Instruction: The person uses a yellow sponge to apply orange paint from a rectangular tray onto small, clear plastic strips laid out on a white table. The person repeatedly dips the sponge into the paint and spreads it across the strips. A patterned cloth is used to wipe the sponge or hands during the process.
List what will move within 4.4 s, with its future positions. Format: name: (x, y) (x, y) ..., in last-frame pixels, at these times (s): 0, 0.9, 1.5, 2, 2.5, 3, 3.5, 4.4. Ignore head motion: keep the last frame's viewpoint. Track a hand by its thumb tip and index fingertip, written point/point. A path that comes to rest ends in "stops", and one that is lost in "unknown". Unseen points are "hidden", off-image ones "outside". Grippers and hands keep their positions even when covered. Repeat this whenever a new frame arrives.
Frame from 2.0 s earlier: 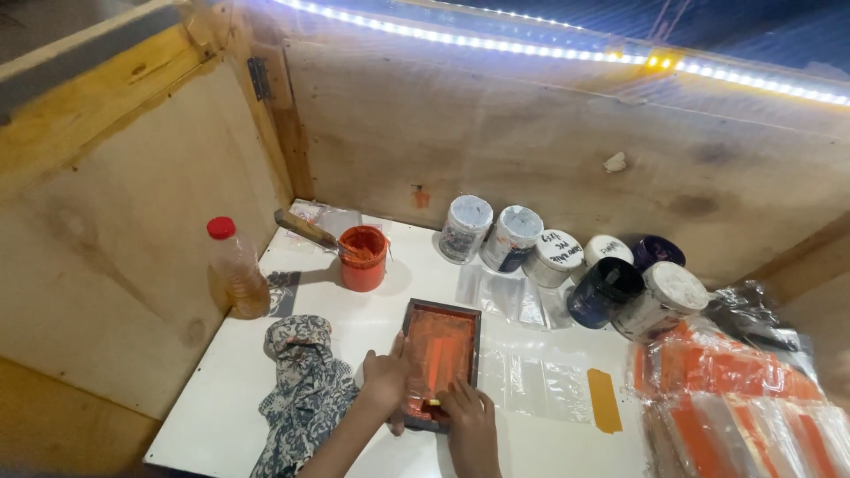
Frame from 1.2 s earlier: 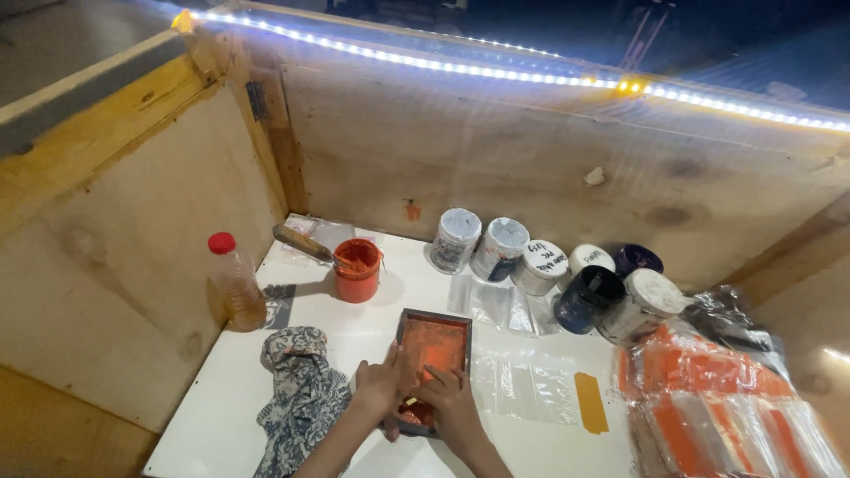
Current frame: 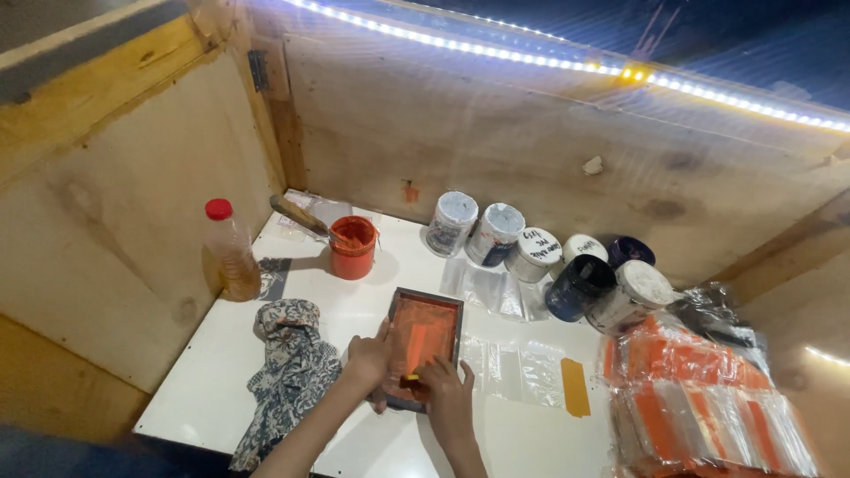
small yellow sponge squeegee: (413, 380) (405, 373) (414, 355) (437, 316) (421, 374) (423, 322) (412, 380) (414, 364)
left hand: (378, 383)/(391, 330) (384, 382)/(392, 324) (382, 387)/(393, 325) (380, 376)/(392, 327) (380, 409)/(393, 326) (377, 390)/(394, 329) stops
right hand: (427, 383)/(415, 371) (420, 375)/(412, 362) (423, 373)/(416, 353) (447, 325)/(434, 317) (432, 388)/(422, 372) (432, 327)/(422, 320) (424, 389)/(411, 375) (425, 379)/(417, 364)

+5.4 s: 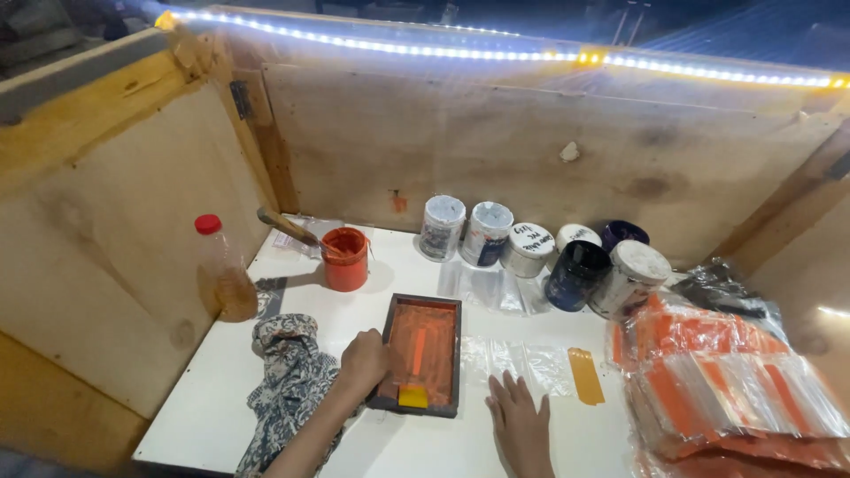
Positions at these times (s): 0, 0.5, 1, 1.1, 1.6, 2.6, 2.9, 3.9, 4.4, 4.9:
dark rectangular screen frame (tray) with orange paint: (420, 355) (419, 351) (418, 348) (414, 343) (386, 321) (474, 367) (471, 363) stops
small yellow sponge squeegee: (413, 396) (408, 393) (404, 391) (401, 387) (369, 364) (468, 410) stops
left hand: (386, 346)/(377, 351) (384, 370)/(381, 356) (377, 363)/(379, 355) (372, 363)/(375, 353) (351, 332)/(349, 342) (405, 367)/(417, 370) (407, 355)/(410, 337) stops
right hand: (491, 401)/(492, 379) (495, 401)/(492, 379) (495, 402)/(492, 379) (495, 402)/(491, 380) (494, 403)/(494, 376) (497, 430)/(500, 414) (491, 430)/(492, 413) stops

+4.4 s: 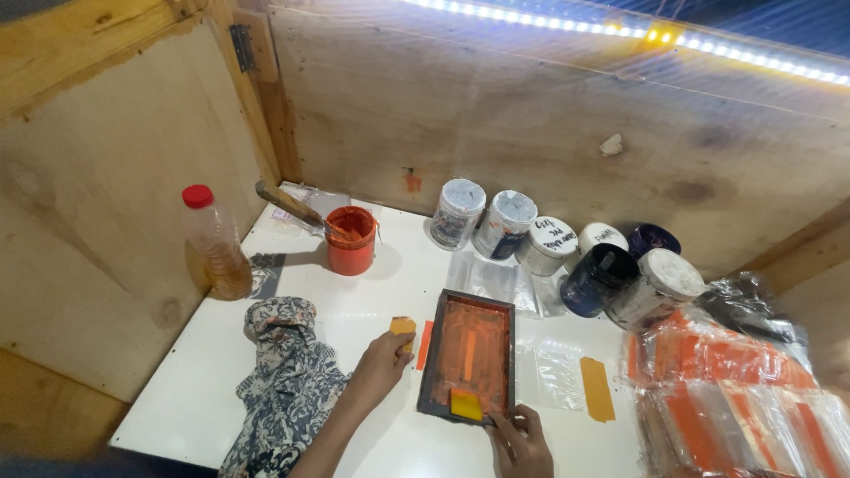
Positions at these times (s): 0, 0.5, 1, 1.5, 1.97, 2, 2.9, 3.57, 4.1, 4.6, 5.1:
small yellow sponge squeegee: (465, 404) (465, 404) (465, 404) (460, 401) (454, 384) (454, 382) (453, 387) (460, 341) (456, 399) (459, 382) (465, 338)
left hand: (409, 353)/(413, 333) (410, 353)/(414, 334) (410, 354)/(413, 334) (425, 415)/(437, 325) (415, 424)/(439, 346) (413, 424)/(438, 348) (416, 428)/(437, 337) (418, 426)/(438, 348) (415, 426)/(440, 347) (419, 423)/(438, 343) (424, 420)/(437, 347)
right hand: (489, 431)/(492, 416) (489, 431)/(490, 415) (488, 431)/(489, 416) (456, 434)/(472, 397) (464, 393)/(459, 385) (465, 390)/(461, 385) (461, 399)/(453, 383) (472, 351)/(458, 351) (478, 415)/(460, 396) (473, 397)/(468, 398) (469, 345)/(462, 341)

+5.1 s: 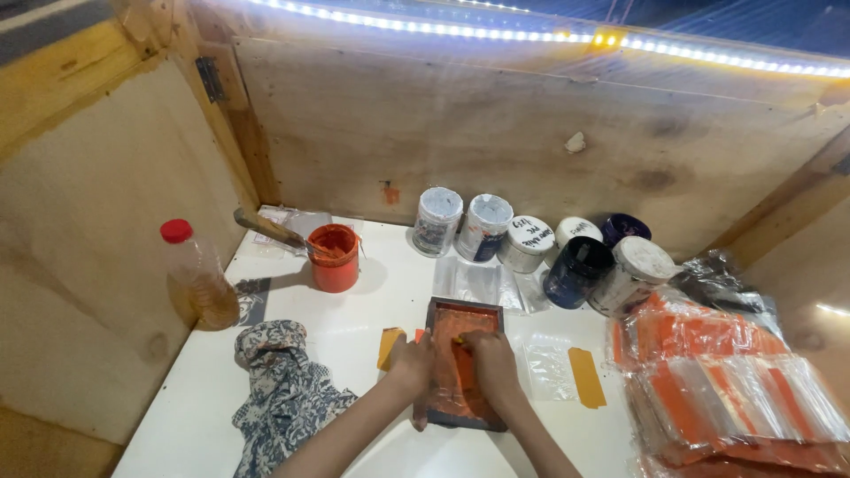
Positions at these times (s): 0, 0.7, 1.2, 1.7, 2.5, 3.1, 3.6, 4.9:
small yellow sponge squeegee: (461, 341) (471, 341) (460, 331) (461, 357) (463, 383) (461, 397) (457, 328) (460, 355)
left hand: (428, 427)/(434, 354) (425, 435)/(438, 358) (425, 435)/(436, 356) (427, 431)/(437, 346) (427, 435)/(437, 345) (425, 435)/(438, 353) (439, 397)/(435, 351) (426, 435)/(439, 357)
right hand: (465, 349)/(458, 345) (477, 349)/(470, 338) (463, 339)/(457, 335) (463, 373)/(458, 365) (466, 389)/(460, 390) (463, 407)/(467, 409) (463, 331)/(453, 327) (471, 360)/(461, 355)

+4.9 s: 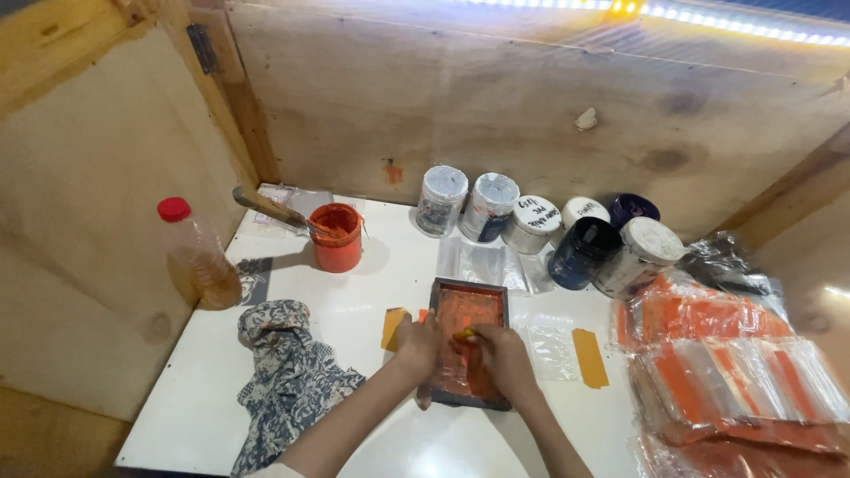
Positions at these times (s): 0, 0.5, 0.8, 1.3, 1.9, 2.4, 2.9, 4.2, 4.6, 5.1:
small yellow sponge squeegee: (464, 335) (459, 375) (470, 313) (455, 311) (463, 377) (463, 307) (473, 323) (467, 316) (460, 352) (466, 320)
left hand: (429, 413)/(442, 336) (431, 412)/(442, 328) (433, 380)/(441, 329) (423, 374)/(438, 331) (440, 395)/(443, 331) (432, 397)/(439, 324) (428, 413)/(440, 328) (429, 387)/(441, 325) (429, 396)/(439, 322) (431, 408)/(440, 323)
right hand: (474, 340)/(465, 335) (467, 386)/(467, 388) (474, 317)/(466, 308) (465, 314)/(452, 312) (453, 399)/(462, 374) (465, 311)/(463, 316) (472, 329)/(470, 327) (468, 322)/(463, 315) (466, 363)/(462, 353) (472, 328)/(461, 319)

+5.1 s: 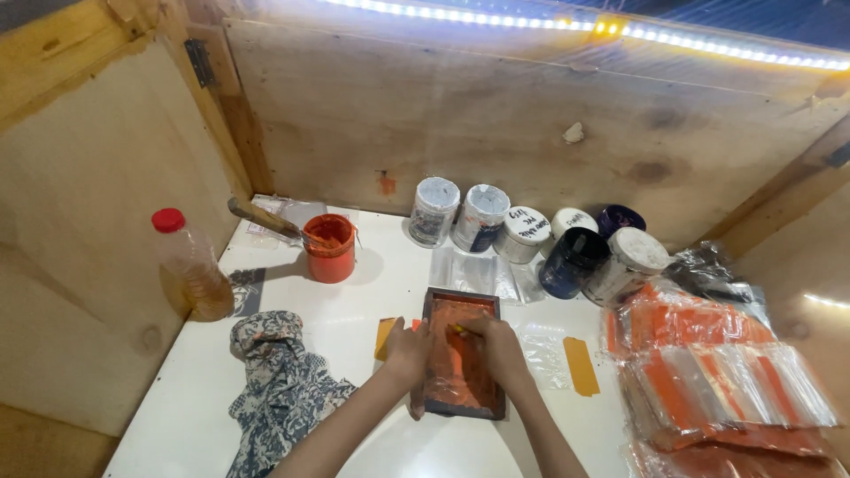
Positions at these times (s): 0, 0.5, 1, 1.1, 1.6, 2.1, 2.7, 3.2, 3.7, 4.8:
small yellow sponge squeegee: (460, 329) (455, 384) (458, 314) (454, 320) (452, 380) (461, 318) (459, 369) (461, 374) (453, 379) (451, 391)
left hand: (425, 418)/(434, 332) (422, 413)/(434, 331) (421, 421)/(435, 334) (426, 409)/(435, 335) (426, 393)/(435, 340) (412, 389)/(433, 342) (420, 394)/(435, 341) (426, 395)/(436, 339) (421, 411)/(434, 335) (415, 411)/(431, 330)
right hand: (466, 337)/(455, 328) (465, 395)/(460, 390) (465, 319)/(458, 319) (462, 323)/(458, 331) (462, 391)/(454, 388) (469, 321)/(458, 313) (469, 383)/(460, 367) (473, 378)/(459, 369) (463, 388)/(459, 389) (460, 400)/(451, 393)

